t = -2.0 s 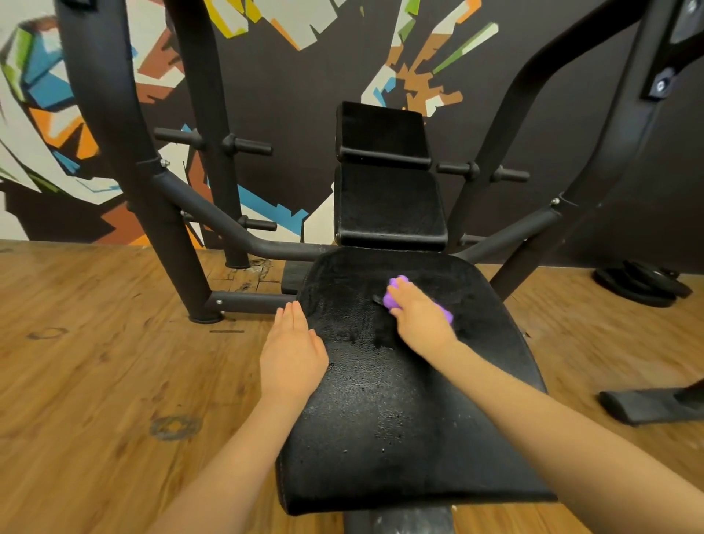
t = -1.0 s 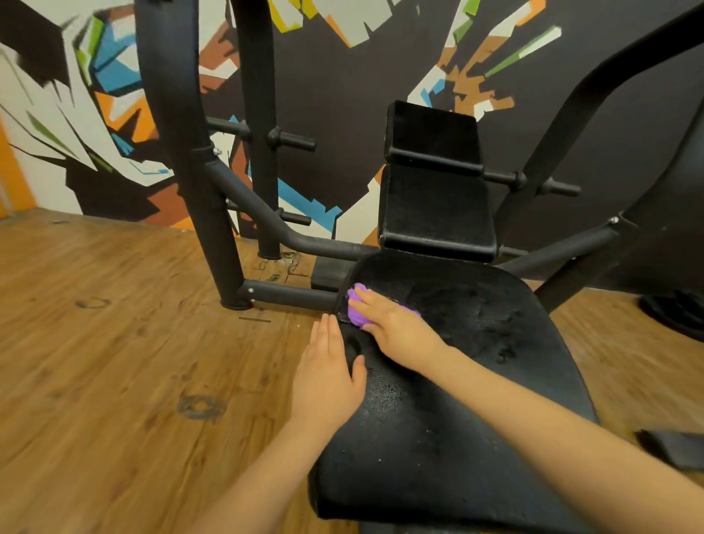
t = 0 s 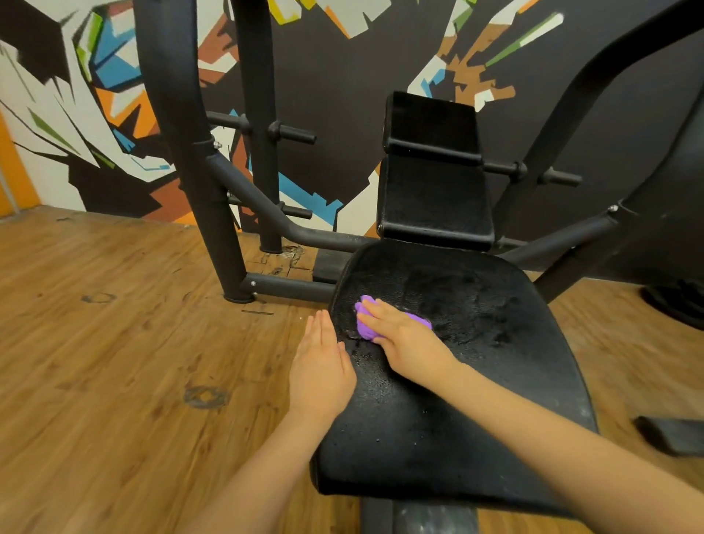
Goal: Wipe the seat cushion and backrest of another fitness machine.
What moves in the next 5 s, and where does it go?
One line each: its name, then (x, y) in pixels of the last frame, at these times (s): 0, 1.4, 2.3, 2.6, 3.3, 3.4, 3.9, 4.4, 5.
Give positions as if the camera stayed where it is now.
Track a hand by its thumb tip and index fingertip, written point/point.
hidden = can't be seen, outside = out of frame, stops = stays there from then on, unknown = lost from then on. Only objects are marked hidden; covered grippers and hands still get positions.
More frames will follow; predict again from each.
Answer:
purple cleaning cloth: (389, 320) (531, 320) (540, 358) (449, 340) (364, 329) (359, 339) (507, 363) (550, 384) (555, 381)
left hand: (337, 338)/(318, 303) (338, 339)/(321, 304) (335, 346)/(322, 311) (347, 366)/(322, 319) (351, 386)/(313, 335) (351, 387)/(314, 337) (346, 382)/(315, 335) stops
right hand: (377, 331)/(359, 300) (534, 337)/(524, 313) (534, 374)/(526, 343) (438, 375)/(427, 341) (341, 337)/(328, 302) (337, 349)/(320, 316) (490, 376)/(475, 347) (545, 403)/(532, 372) (545, 396)/(536, 365)

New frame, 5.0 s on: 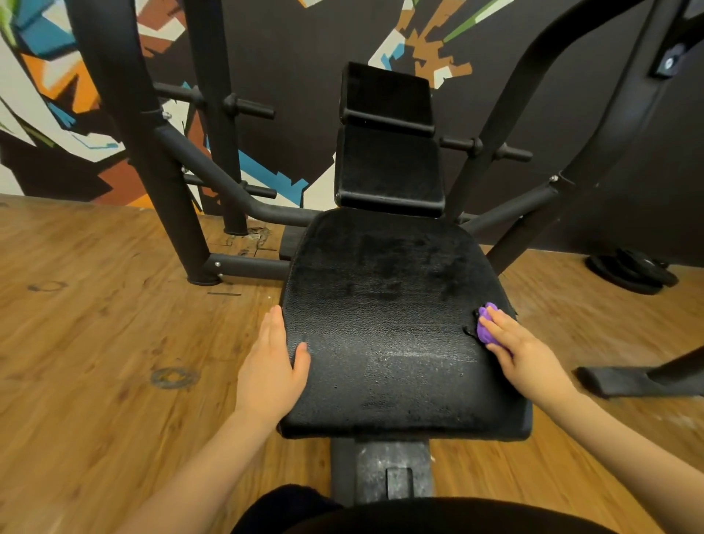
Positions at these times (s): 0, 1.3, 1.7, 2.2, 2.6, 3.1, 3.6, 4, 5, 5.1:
purple cleaning cloth: (494, 327) (421, 336) (336, 333) (353, 332) (378, 355) (494, 352) (505, 387) (439, 371) (329, 391) (350, 392)
left hand: (301, 339)/(275, 301) (289, 353)/(270, 315) (287, 369)/(270, 327) (287, 374)/(271, 332) (284, 375)/(270, 335) (285, 377)/(272, 337) (282, 374)/(271, 336) (284, 373)/(270, 337) (308, 437)/(269, 350) (310, 436)/(272, 347)
right hand: (486, 340)/(479, 315) (396, 351)/(392, 331) (324, 363)/(308, 334) (337, 353)/(327, 334) (361, 370)/(347, 353) (478, 360)/(471, 340) (495, 404)/(479, 374) (426, 386)/(406, 366) (326, 418)/(298, 407) (346, 419)/(318, 406)

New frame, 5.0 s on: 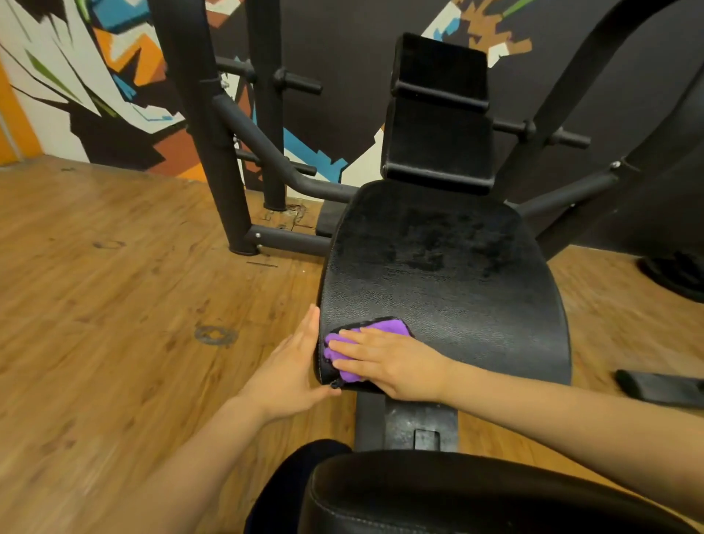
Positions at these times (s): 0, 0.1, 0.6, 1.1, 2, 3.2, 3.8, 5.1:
purple cleaning cloth: (366, 348) (386, 351) (540, 386) (549, 379) (501, 211) (524, 364) (498, 319) (463, 355)
left hand: (344, 387)/(314, 303) (348, 384)/(316, 300) (373, 351)/(361, 315) (390, 330)/(381, 291) (395, 263)/(383, 224) (391, 271)/(378, 233) (392, 269)/(379, 232) (393, 267)/(382, 226)
right hand: (363, 371)/(336, 359) (381, 374)/(354, 360) (528, 398)/(501, 378) (528, 388)/(511, 362) (497, 218)/(497, 197) (506, 377)/(482, 355) (486, 329)/(464, 317) (453, 369)/(425, 350)

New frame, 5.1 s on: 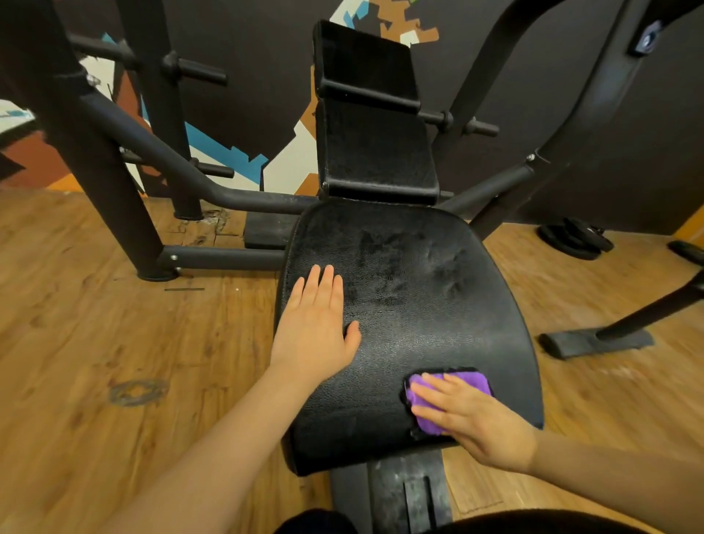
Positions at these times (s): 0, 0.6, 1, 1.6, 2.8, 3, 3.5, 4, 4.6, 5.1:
purple cleaning cloth: (448, 399) (431, 384) (394, 235) (399, 292) (375, 290) (366, 223) (365, 242) (365, 358) (358, 338) (326, 215)
left hand: (359, 313)/(339, 264) (358, 314)/(337, 263) (358, 311)/(337, 261) (339, 302)/(330, 258) (328, 296)/(310, 255) (331, 295)/(309, 254) (325, 297)/(308, 254) (305, 375)/(277, 323) (298, 386)/(284, 328) (299, 385)/(286, 336)
right hand: (440, 417)/(406, 399) (424, 410)/(393, 383) (385, 249)/(378, 217) (381, 309)/(372, 276) (362, 305)/(349, 268) (357, 237)/(350, 204) (348, 253)/(341, 218) (357, 390)/(328, 349) (349, 361)/(324, 328) (321, 227)/(314, 199)

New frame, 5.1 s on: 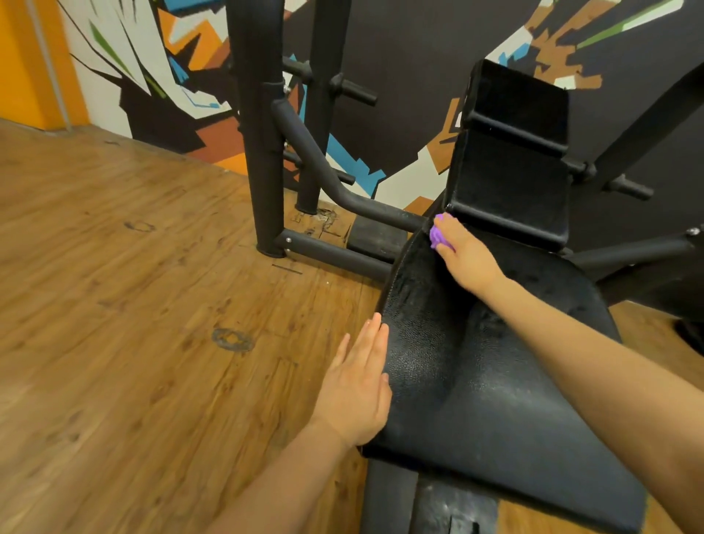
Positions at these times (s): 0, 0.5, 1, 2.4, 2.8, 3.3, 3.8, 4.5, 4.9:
purple cleaning cloth: (444, 235) (430, 357) (431, 369) (411, 375) (420, 442) (540, 432) (588, 330) (606, 326) (650, 457)
left hand: (383, 376)/(382, 329) (377, 370)/(365, 325) (376, 368)/(365, 326) (357, 381)/(360, 346) (402, 336)/(395, 302) (471, 365)/(460, 321) (548, 330)/(543, 287) (543, 329)/(534, 288) (541, 330)/(532, 290)
right hand: (437, 245)/(437, 218) (412, 380)/(396, 336) (414, 387)/(399, 344) (397, 405)/(373, 367) (424, 486)/(383, 446) (520, 448)/(494, 414) (577, 335)/(577, 303) (593, 315)/(605, 293) (634, 439)/(655, 409)

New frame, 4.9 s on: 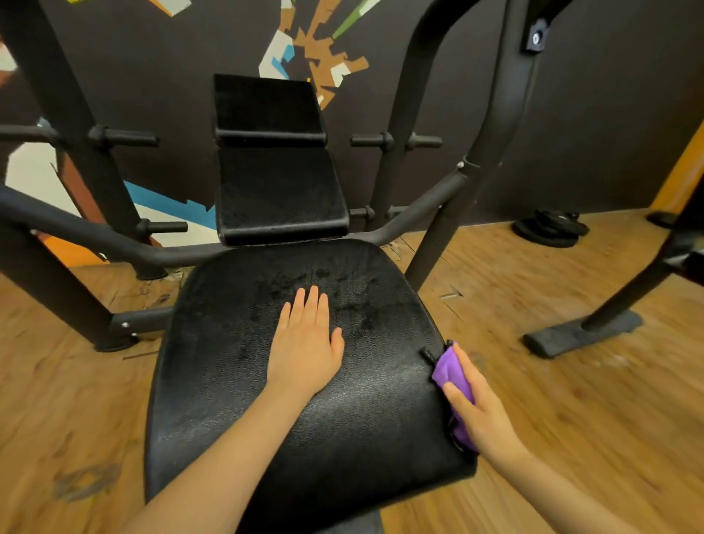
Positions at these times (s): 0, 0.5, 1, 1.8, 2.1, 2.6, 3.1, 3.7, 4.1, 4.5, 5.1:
purple cleaning cloth: (455, 392) (412, 302) (465, 425) (431, 333) (448, 361) (412, 298) (386, 261) (321, 250) (309, 250) (318, 244) (281, 251)
left hand: (338, 322)/(321, 285) (338, 322)/(322, 285) (336, 325)/(321, 289) (335, 324)/(320, 289) (336, 325)/(320, 290) (290, 318)/(285, 279) (271, 308)/(261, 265) (270, 308)/(260, 265) (270, 307)/(259, 266) (261, 303)/(246, 263) (225, 306)/(185, 264)
right hand: (439, 383)/(448, 344) (401, 291)/(407, 263) (451, 419)/(463, 376) (420, 325)/(428, 293) (429, 348)/(438, 313) (392, 284)/(395, 281) (364, 248)/(369, 244) (301, 252)/(305, 236) (288, 252)/(292, 237) (301, 247)/(312, 243) (260, 257)/(262, 237)

